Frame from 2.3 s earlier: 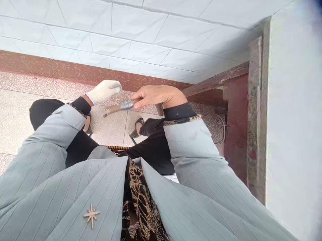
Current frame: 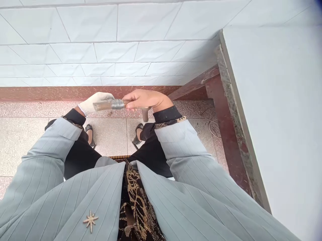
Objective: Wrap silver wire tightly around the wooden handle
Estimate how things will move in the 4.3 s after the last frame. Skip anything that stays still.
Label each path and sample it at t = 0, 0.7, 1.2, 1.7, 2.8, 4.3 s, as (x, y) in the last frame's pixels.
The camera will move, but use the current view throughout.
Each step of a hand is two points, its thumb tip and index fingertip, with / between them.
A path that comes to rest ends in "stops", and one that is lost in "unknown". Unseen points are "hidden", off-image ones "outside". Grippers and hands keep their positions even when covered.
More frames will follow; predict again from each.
forked wooden handle wrapped with silver wire: (124, 104) (129, 113) (132, 86) (137, 98) (135, 94) (129, 118)
small coil of silver wire: hidden (114, 109) (116, 106) (120, 109) (119, 114) (117, 104)
left hand: (112, 104)/(112, 106) (115, 111)/(113, 115) (116, 107)/(117, 111) (121, 112)/(120, 116) (121, 116)/(118, 120) (118, 106)/(118, 109)
right hand: (121, 112)/(127, 110) (131, 115)/(133, 116) (126, 86)/(131, 93) (137, 104)/(138, 104) (134, 98)/(135, 99) (132, 124)/(134, 122)

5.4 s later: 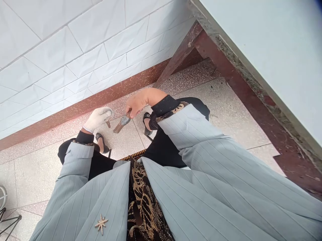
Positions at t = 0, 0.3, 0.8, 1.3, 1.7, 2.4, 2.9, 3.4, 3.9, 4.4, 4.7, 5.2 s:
forked wooden handle wrapped with silver wire: (128, 117) (115, 95) (123, 97) (124, 121) (119, 81) (124, 119) (115, 85) (126, 112) (117, 104) (122, 94) (126, 117) (122, 78)
short thin brown stick: (108, 124) (107, 122) (124, 130) (128, 127) (126, 131) (127, 130) (125, 129) (125, 129) (121, 127) (121, 127) (119, 126) (115, 126)
right hand: (134, 119)/(135, 118) (114, 102)/(116, 102) (127, 100)/(127, 98) (128, 123)/(130, 122) (117, 88)/(118, 91) (128, 119)/(129, 121) (113, 91)/(114, 91) (129, 112)/(131, 113) (118, 108)/(118, 109) (124, 98)/(126, 95) (132, 116)/(132, 120) (121, 82)/(123, 85)

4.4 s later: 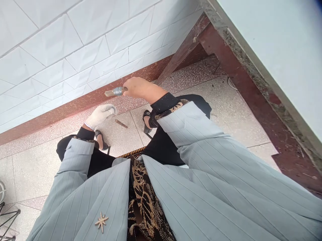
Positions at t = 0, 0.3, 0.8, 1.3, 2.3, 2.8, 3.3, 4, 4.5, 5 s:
forked wooden handle wrapped with silver wire: (123, 90) (126, 114) (122, 74) (127, 102) (122, 91) (122, 108) (122, 85) (116, 96) (120, 88) (118, 102)
small coil of silver wire: (112, 110) (106, 107) (110, 110) (111, 112) (111, 111) (107, 107) (114, 113) (114, 113) (114, 113) (109, 112)
short thin brown stick: (121, 124) (119, 123) (115, 123) (115, 124) (114, 122) (114, 123) (117, 125) (116, 124) stops
left hand: (114, 111)/(115, 115) (109, 108)/(110, 110) (113, 110)/(114, 114) (113, 113)/(114, 116) (115, 112)/(114, 115) (110, 108)/(111, 110) (116, 115)/(116, 118) unknown
right hand: (125, 94)/(126, 92) (132, 114)/(132, 117) (122, 78)/(124, 80) (130, 104)/(131, 103) (124, 97)/(125, 95) (127, 112)/(126, 112) (121, 92)/(124, 90) (117, 104)/(121, 103) (122, 94)/(125, 94) (120, 108)/(123, 108)

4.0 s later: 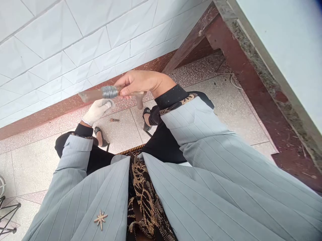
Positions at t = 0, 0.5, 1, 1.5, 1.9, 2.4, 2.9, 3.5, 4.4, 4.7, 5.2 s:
forked wooden handle wrapped with silver wire: (117, 91) (121, 84) (118, 98) (122, 81) (128, 110) (120, 70) (128, 106) (119, 91) (118, 96) (116, 87) (116, 83)
small coil of silver wire: (114, 109) (114, 109) (109, 109) (115, 112) (112, 108) (113, 107) (113, 109) hidden hidden (108, 104) (111, 106)
short thin brown stick: (116, 121) (115, 121) (115, 119) (113, 123) (114, 120) (111, 117) (115, 122) hidden hidden (119, 116) (113, 115)
right hand: (118, 99)/(121, 99) (123, 90)/(126, 90) (120, 104)/(124, 104) (121, 87)/(125, 87) (132, 110)/(135, 109) (113, 73)/(121, 79) (132, 107)/(135, 106) (118, 98)/(122, 98) (121, 103)/(122, 104) (114, 93)/(119, 94) (113, 87)/(118, 89)

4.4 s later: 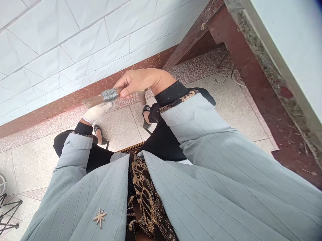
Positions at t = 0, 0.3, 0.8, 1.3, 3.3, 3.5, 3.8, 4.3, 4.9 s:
forked wooden handle wrapped with silver wire: (117, 93) (115, 84) (115, 79) (124, 102) (114, 92) (113, 94) (111, 81) (125, 103) (119, 73)
small coil of silver wire: hidden (107, 101) (110, 104) (112, 107) hidden (109, 106) (108, 98) (108, 105) (111, 105)
short thin brown stick: hidden (118, 114) (112, 113) (110, 123) hidden (108, 116) (114, 115) (112, 120) (113, 113)
right hand: (120, 100)/(121, 101) (113, 90)/(118, 90) (112, 84)/(117, 86) (126, 103)/(127, 102) (112, 100)/(118, 99) (112, 99)/(117, 99) (107, 84)/(114, 88) (125, 102)/(127, 100) (115, 80)/(122, 79)

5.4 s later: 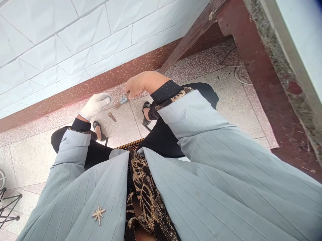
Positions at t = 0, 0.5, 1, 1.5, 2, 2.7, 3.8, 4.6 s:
forked wooden handle wrapped with silver wire: (126, 97) (119, 59) (128, 95) (114, 65) (117, 61) (121, 56) (113, 76) (114, 83)
short thin brown stick: (112, 117) (108, 109) (115, 117) (107, 110) (117, 116) (109, 107) (111, 107) hidden
left hand: (109, 101)/(109, 104) (113, 98)/(111, 104) (110, 101)/(110, 104) (113, 98)/(112, 103) (112, 101)/(111, 105) (113, 97)/(111, 103) (110, 94)/(108, 101) unknown
right hand: (129, 98)/(130, 95) (114, 63)/(120, 70) (131, 96)/(135, 95) (111, 70)/(117, 75) unknown

